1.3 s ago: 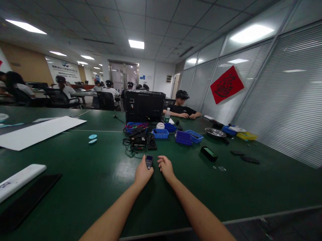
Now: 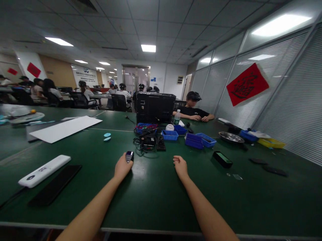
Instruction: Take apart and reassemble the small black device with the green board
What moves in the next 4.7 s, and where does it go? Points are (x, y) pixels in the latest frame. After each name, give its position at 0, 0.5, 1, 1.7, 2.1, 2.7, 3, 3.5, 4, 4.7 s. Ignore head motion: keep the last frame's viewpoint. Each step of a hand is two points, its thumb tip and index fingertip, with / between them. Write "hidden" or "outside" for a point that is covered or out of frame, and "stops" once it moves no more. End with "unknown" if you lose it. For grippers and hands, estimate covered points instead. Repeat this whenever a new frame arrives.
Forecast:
black device casing: (129, 158) (105, 155) (107, 155) (136, 159) (158, 161) (172, 159) (179, 158) (184, 156) (173, 155) (170, 164)
left hand: (132, 162)/(129, 153) (109, 153)/(94, 148) (110, 158)/(103, 153) (136, 164)/(133, 154) (160, 162)/(157, 157) (155, 158)/(161, 161) (155, 158)/(160, 161) (155, 158)/(160, 162) (156, 158)/(160, 162) (166, 167)/(164, 160)
right hand: (176, 161)/(173, 157) (177, 164)/(174, 163) (176, 164)/(173, 164) (174, 164)/(171, 164) (169, 162)/(165, 161) (173, 165)/(176, 154) (178, 164)/(182, 154) (184, 158)/(189, 152) (174, 160)/(177, 149) (179, 159)/(183, 155)

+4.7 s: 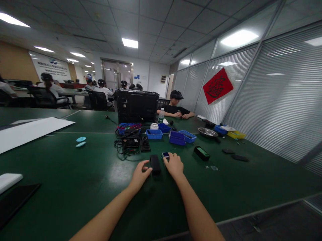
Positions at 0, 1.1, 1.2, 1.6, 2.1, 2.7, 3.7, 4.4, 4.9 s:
green circuit board with display: (166, 157) (171, 159) (172, 159) (172, 157) (175, 156) (162, 159) (160, 155) (158, 162) (156, 164)
left hand: (151, 169)/(149, 161) (152, 168)/(150, 162) (153, 168)/(150, 163) (152, 170)/(151, 165) (156, 173)/(156, 165) (150, 170)/(146, 154) (152, 173)/(151, 163) stops
right hand: (165, 158)/(168, 154) (175, 158)/(174, 157) (175, 156)/(174, 156) (170, 158)/(173, 155) (174, 156)/(178, 155) (163, 162)/(162, 155) (162, 158)/(160, 149) (160, 165)/(155, 157) (159, 168)/(154, 160)

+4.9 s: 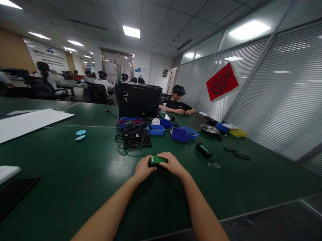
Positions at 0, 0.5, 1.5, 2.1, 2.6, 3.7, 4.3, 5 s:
black device casing: (157, 164) (158, 165) (159, 163) (159, 164) (159, 161) (161, 156) (152, 157) (152, 159)
left hand: (155, 169)/(153, 159) (155, 169)/(153, 159) (155, 169)/(153, 158) (152, 165)/(154, 159) (157, 174)/(157, 157) (154, 168)/(156, 160) (146, 163)/(148, 154) (147, 161)/(149, 154)
right hand: (161, 164)/(157, 156) (161, 165)/(157, 157) (162, 166)/(159, 156) (161, 161)/(162, 163) (159, 160)/(157, 154) (162, 162)/(164, 155) (150, 166)/(152, 155) (150, 164)/(155, 151)

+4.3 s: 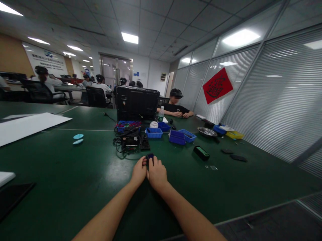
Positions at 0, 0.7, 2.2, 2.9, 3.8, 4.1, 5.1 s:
black device casing: (150, 161) (150, 162) (146, 162) (110, 164) (85, 157) (85, 156) (121, 163)
left hand: (144, 167)/(146, 157) (145, 164)/(147, 157) (151, 168)/(143, 156) (113, 169)/(106, 159) (93, 156)/(74, 153) (92, 158)/(74, 152) (122, 169)/(117, 158)
right hand: (148, 170)/(150, 158) (148, 167)/(153, 154) (153, 162)/(152, 156) (157, 162)/(155, 160) (155, 166)/(152, 169) (153, 165)/(152, 170) (157, 166)/(154, 168)

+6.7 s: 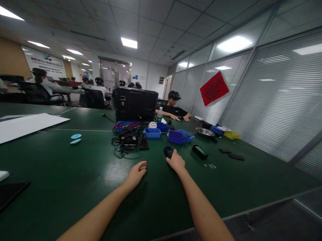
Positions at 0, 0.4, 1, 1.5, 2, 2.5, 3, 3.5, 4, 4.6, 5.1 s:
black device casing: (169, 153) (168, 153) (168, 153) (161, 155) (171, 144) (145, 158) (148, 163) stops
green circuit board with display: hidden hidden hidden hidden (163, 155) (163, 155) (164, 155) (165, 154) (169, 153) stops
left hand: (144, 171)/(148, 162) (144, 170)/(147, 163) (145, 171)/(147, 164) (146, 172)/(148, 165) (146, 171)/(148, 165) (146, 169)/(148, 168) (148, 175)/(149, 166) (147, 175)/(150, 167) (146, 173)/(149, 166) (147, 174)/(150, 166) (151, 179)/(156, 167)
right hand: (167, 158)/(174, 150) (165, 159)/(173, 149) (166, 159)/(173, 150) (159, 160)/(165, 151) (168, 149)/(176, 141) (149, 159)/(146, 162) (167, 152)/(166, 150) (165, 155)/(168, 151) (169, 152)/(173, 151) (172, 152)/(171, 155) (169, 155)/(173, 153)

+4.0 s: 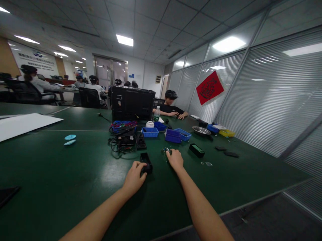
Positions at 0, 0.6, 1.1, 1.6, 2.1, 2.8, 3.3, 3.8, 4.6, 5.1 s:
black device casing: (146, 163) (147, 164) (148, 162) (146, 164) (147, 168) (147, 168) (147, 168) (147, 168) (159, 156) (153, 159)
green circuit board with display: (167, 152) (166, 153) (168, 152) (153, 157) (154, 153) (148, 163) (148, 164) (147, 165) (159, 154) (152, 162)
left hand: (144, 174)/(147, 166) (145, 174)/(148, 166) (149, 179)/(155, 167) (145, 170)/(138, 154) (145, 172)/(139, 154) (144, 172)/(141, 161) (144, 173)/(142, 161) (145, 174)/(142, 160) (140, 168)/(138, 158) (140, 169)/(139, 158)
right hand: (167, 151)/(170, 151) (170, 152)/(169, 154) (167, 154)/(171, 152) (153, 160)/(154, 156) (154, 157)/(154, 150) (149, 169)/(146, 160) (149, 169)/(146, 160) (149, 172)/(146, 161) (161, 156)/(163, 157) (155, 166)/(157, 154)

